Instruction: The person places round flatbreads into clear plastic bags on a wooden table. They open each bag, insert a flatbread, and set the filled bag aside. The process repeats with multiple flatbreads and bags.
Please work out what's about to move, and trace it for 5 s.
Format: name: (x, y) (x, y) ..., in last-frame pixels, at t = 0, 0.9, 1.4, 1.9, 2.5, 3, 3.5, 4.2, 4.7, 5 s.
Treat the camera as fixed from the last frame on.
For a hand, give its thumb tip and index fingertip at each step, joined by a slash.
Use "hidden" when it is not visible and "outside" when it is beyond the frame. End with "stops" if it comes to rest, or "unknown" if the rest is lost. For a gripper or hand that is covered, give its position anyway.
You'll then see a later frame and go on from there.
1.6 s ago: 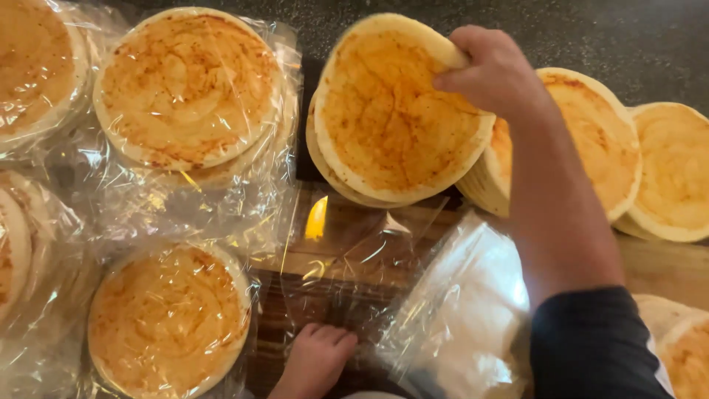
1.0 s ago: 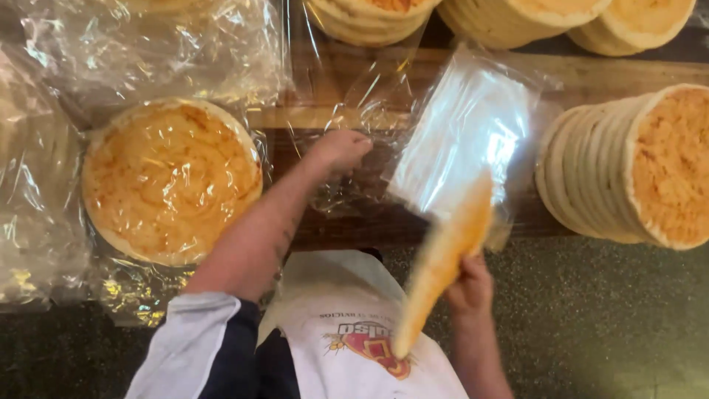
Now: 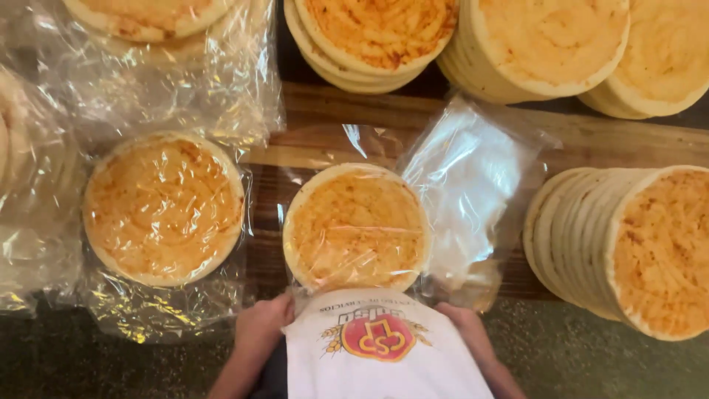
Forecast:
round flatbread with light sauce: (357, 231) (183, 211) (177, 195) (164, 195) stops
clear plastic bag: (357, 222) (188, 228) (186, 215) (164, 210) stops
clear plastic bag: hidden hidden hidden (448, 191) (465, 187) (470, 186) (478, 182) (444, 179) (486, 145) (446, 153)
left hand: (296, 301)/(284, 306) (120, 299)/(119, 285) (121, 266)/(135, 265) (314, 260)/(315, 236) (453, 218)/(450, 215) (462, 223)/(463, 212) (440, 194)/(443, 197) (366, 145)/(367, 141) (513, 134)/(515, 125) (417, 121)/(423, 114)
right hand: (432, 303)/(429, 315) (244, 231)/(251, 231) (231, 193)/(248, 172) (441, 240)/(463, 238) (510, 231)/(512, 220) (497, 219)/(499, 237) (445, 214)/(467, 238) (423, 192)/(419, 194) (484, 148)/(520, 126) (491, 143)/(505, 161)

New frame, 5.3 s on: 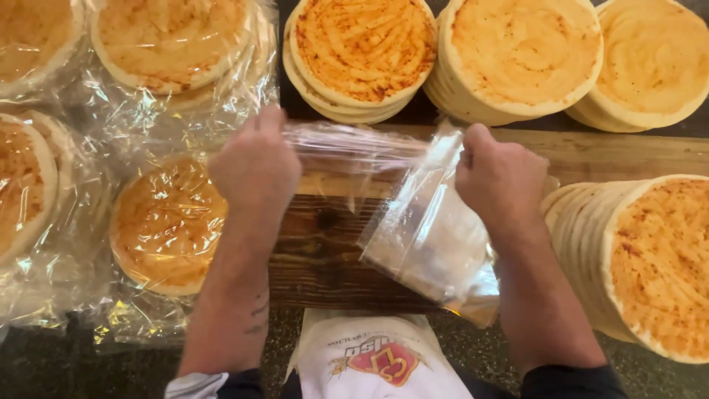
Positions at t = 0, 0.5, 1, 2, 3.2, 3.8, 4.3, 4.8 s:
round flatbread with dark sauce streaks: (363, 47) (363, 47) (363, 47) (365, 47) (359, 269) (359, 266) (335, 225) (102, 250)
clear plastic bag: (371, 161) (366, 180) (381, 137) (338, 201) (349, 192) (360, 211) (339, 241) (128, 297)
left hand: (282, 141)/(282, 124) (316, 164)/(310, 157) (159, 114)/(174, 136) (327, 266)/(337, 248) (331, 221)/(330, 218) (290, 255)/(286, 255) (224, 263)/(235, 278) outside
right hand: (461, 152)/(472, 153) (423, 174)/(429, 171) (551, 192)/(565, 198) (390, 19)/outside (400, 296)/(429, 271) (432, 257)/(426, 250) (463, 287)/(469, 270) (398, 274)/(371, 267)

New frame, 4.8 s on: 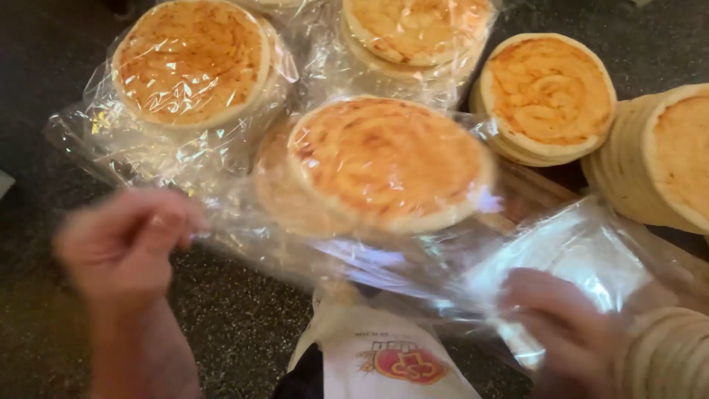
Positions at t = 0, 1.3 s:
round flatbread with dark sauce streaks: (390, 163) (265, 148)
clear plastic bag: (371, 211) (249, 172)
left hand: (190, 201)/(199, 208) (198, 283)/(203, 265)
right hand: (556, 307)/(520, 289) (228, 246)/(226, 222)

